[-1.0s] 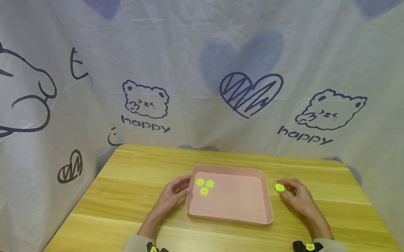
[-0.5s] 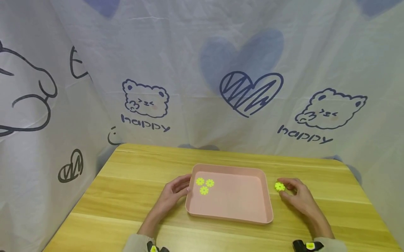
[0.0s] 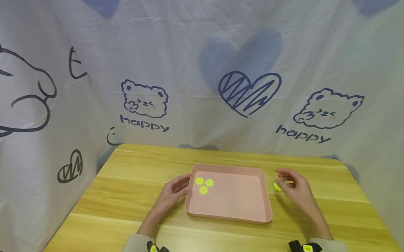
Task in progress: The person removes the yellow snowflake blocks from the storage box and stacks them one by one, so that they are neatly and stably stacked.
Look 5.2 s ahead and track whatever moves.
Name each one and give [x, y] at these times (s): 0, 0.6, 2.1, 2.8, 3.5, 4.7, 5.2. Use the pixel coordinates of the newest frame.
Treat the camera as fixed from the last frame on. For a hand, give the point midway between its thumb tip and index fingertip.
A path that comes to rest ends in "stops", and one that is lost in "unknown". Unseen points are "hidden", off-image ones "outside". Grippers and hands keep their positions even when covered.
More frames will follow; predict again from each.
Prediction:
yellow snowflake block: [210, 183] [210, 183] [212, 184] [223, 184] [241, 186] [278, 181] [284, 182]
right hand: [271, 172] [234, 180] [211, 180] [221, 179] [237, 181] [271, 176] [277, 177]

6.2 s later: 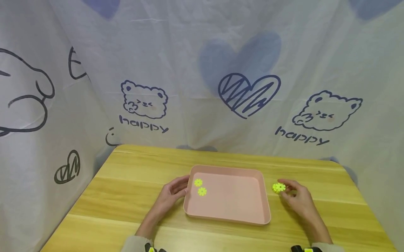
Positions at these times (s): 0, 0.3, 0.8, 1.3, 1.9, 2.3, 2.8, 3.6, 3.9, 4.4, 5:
right hand: [274, 184] [274, 183] [273, 183] [272, 183] [272, 184] [271, 184] [276, 176] [247, 178] [232, 180] [212, 184] [202, 189]

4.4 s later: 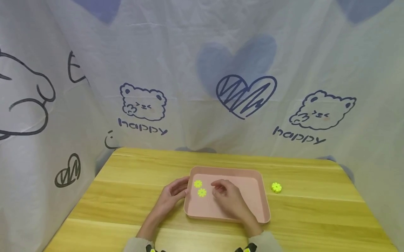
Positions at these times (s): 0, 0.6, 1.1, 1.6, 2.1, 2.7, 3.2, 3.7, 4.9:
yellow snowflake block: [202, 193] [202, 193] [206, 191] [216, 187] [226, 187] [234, 186] [247, 186] [265, 181] [281, 183]
right hand: [211, 185] [201, 190] [206, 187] [215, 183] [223, 181] [231, 181] [242, 183] [258, 178] [273, 179]

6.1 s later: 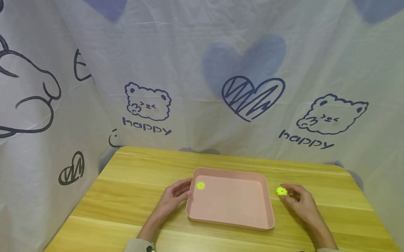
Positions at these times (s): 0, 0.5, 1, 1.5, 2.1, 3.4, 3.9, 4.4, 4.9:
yellow snowflake block: [201, 185] [201, 185] [201, 185] [201, 185] [201, 185] [200, 185] [202, 187] [212, 185] [221, 184]
right hand: [275, 187] [275, 187] [275, 186] [275, 181] [250, 183] [200, 181] [203, 184] [211, 180] [219, 180]

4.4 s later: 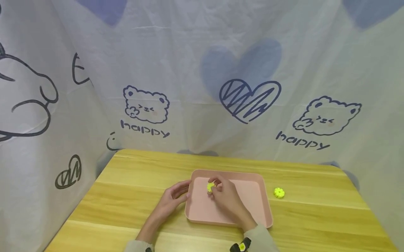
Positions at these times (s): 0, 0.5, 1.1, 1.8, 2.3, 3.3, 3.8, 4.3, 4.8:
yellow snowflake block: [211, 187] [219, 185] [239, 186] [263, 184] [275, 182] [283, 190] [281, 191] stops
right hand: [210, 182] [218, 182] [235, 181] [258, 180] [268, 180] [276, 186] [275, 188] stops

